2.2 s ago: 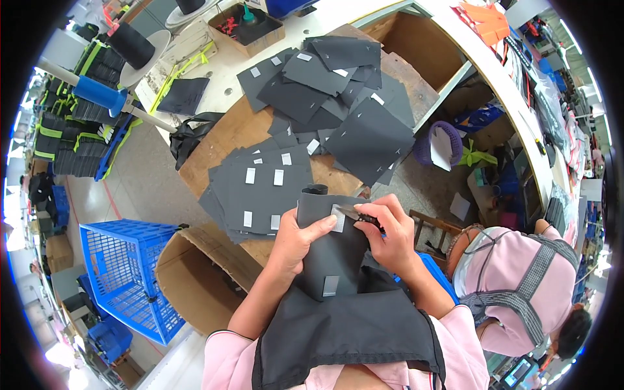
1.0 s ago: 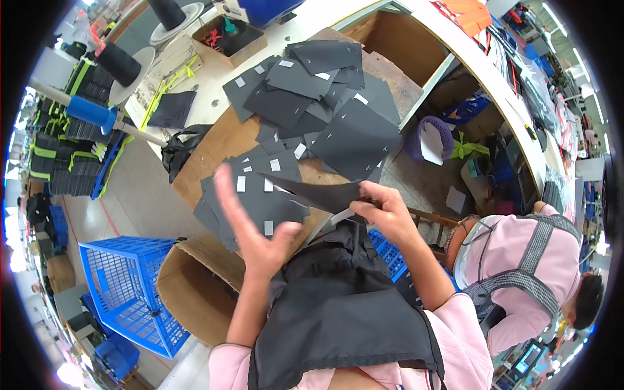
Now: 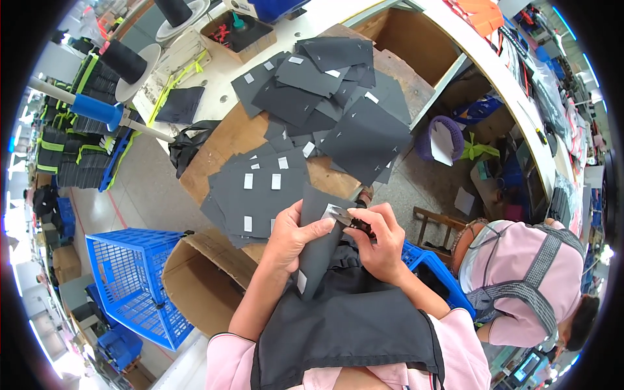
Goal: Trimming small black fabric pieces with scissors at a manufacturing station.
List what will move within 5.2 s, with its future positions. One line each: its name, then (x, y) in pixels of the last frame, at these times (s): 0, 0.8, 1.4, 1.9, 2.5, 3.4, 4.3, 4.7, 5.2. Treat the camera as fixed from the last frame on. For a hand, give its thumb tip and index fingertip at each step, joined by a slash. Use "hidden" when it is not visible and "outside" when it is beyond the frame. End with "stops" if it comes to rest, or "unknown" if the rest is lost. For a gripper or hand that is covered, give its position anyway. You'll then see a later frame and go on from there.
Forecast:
small thread snips: (351, 221) (357, 222) (356, 199) (352, 220) (345, 216) (398, 156) (402, 141) (399, 163) (336, 238)
black fabric piece with four patches: (319, 237) (318, 240) (319, 235) (315, 233) (310, 229) (265, 198) stops
black fabric piece with four patches: (366, 139) (366, 139) (366, 139) (366, 139) (366, 139) (360, 139) (348, 138) (340, 144) (310, 206)
left hand: (332, 220)/(327, 204) (328, 223)/(325, 209) (320, 214)/(326, 204) (321, 223)/(320, 208) (313, 218)/(312, 203) (253, 196)/(229, 173) (346, 210)/(347, 182) (357, 194)/(344, 168) (308, 190)/(311, 181)
right hand: (347, 229)/(354, 211) (351, 227)/(353, 214) (339, 208)/(344, 210) (354, 226)/(353, 209) (351, 224)/(348, 209) (393, 152)/(400, 153) (393, 136)/(401, 140) (385, 153)/(395, 157) (329, 240)/(322, 229)

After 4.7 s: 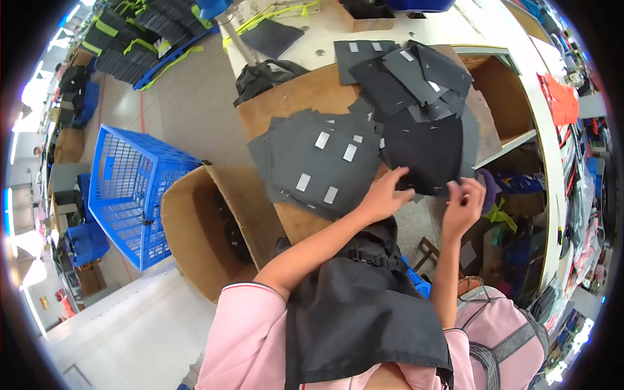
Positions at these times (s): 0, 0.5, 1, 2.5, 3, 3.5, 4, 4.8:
small thread snips: (462, 197) (385, 237) (421, 223) (427, 233) (421, 233) (432, 236) (420, 229) (457, 208)
black fabric piece with four patches: (425, 154) (375, 196) (384, 215) (395, 240) (393, 242) (393, 241) (395, 246) (374, 206)
black fabric piece with four patches: hidden (433, 162) (433, 162) (433, 162) (433, 162) (433, 162) (433, 162) (422, 180)
left hand: (410, 204)/(408, 175) (378, 179)/(381, 173) (396, 193)/(388, 183) (404, 208)/(396, 205) (401, 210)/(396, 207) (398, 211)/(394, 206) (400, 216)/(398, 214) (368, 175)/(367, 170)
right hand: (455, 182)/(461, 190) (376, 236)/(379, 222) (408, 225)/(426, 210) (419, 236)/(434, 222) (417, 239)/(430, 226) (425, 240)/(435, 228) (420, 240)/(428, 226) (451, 196)/(452, 193)

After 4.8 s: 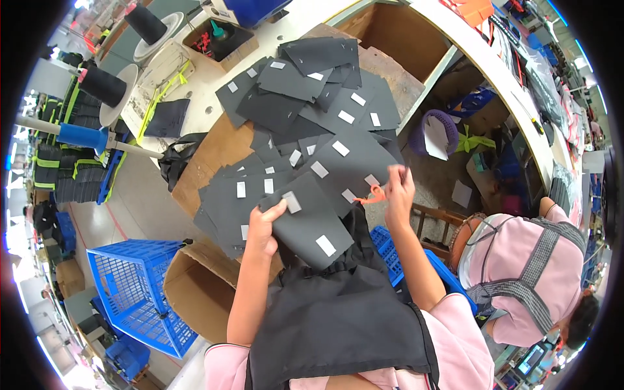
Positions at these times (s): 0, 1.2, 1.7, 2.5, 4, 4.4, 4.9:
small thread snips: (398, 175) (336, 190) (365, 214) (368, 222) (344, 227) (354, 209) (355, 230)
black fabric piece with four patches: (308, 222) (301, 214) (289, 204) (326, 254) (312, 266) (319, 251) (319, 259)
black fabric piece with four patches: (349, 170) (334, 150) stops
left hand: (286, 201)/(287, 194) (281, 194)/(278, 187) (263, 190)/(257, 180) (326, 226)/(323, 216) (333, 240)/(326, 225) (322, 228)/(320, 216) (312, 214)/(314, 216)
right hand: (384, 168)/(386, 163) (332, 197)/(334, 183) (362, 212)/(361, 202) (358, 225)/(365, 206) (348, 233)/(348, 220) (352, 223)/(348, 207) (350, 235)/(355, 219)

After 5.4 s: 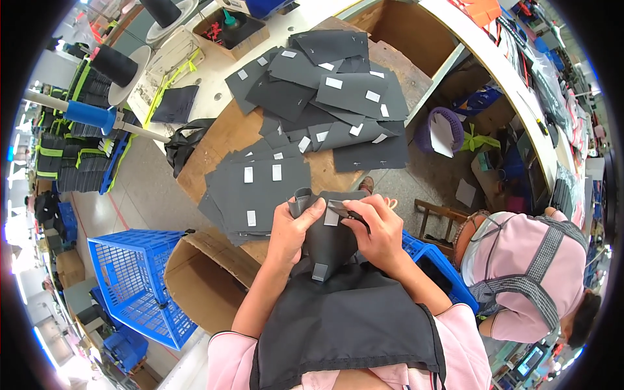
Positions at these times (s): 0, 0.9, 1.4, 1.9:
small thread snips: (348, 213) (320, 102) (328, 124) (354, 197)
black fabric piece with four patches: (329, 237) (264, 182) (241, 202) (241, 202)
narrow black fabric piece with two patches: (352, 94) (356, 84) (294, 64) (319, 234)
left hand: (323, 200)/(321, 206) (271, 190)/(239, 166) (334, 141)/(305, 87) (320, 184)/(328, 184)
right hand: (349, 218)/(350, 204) (329, 101)/(317, 93) (340, 130)/(333, 115) (352, 203)/(357, 184)

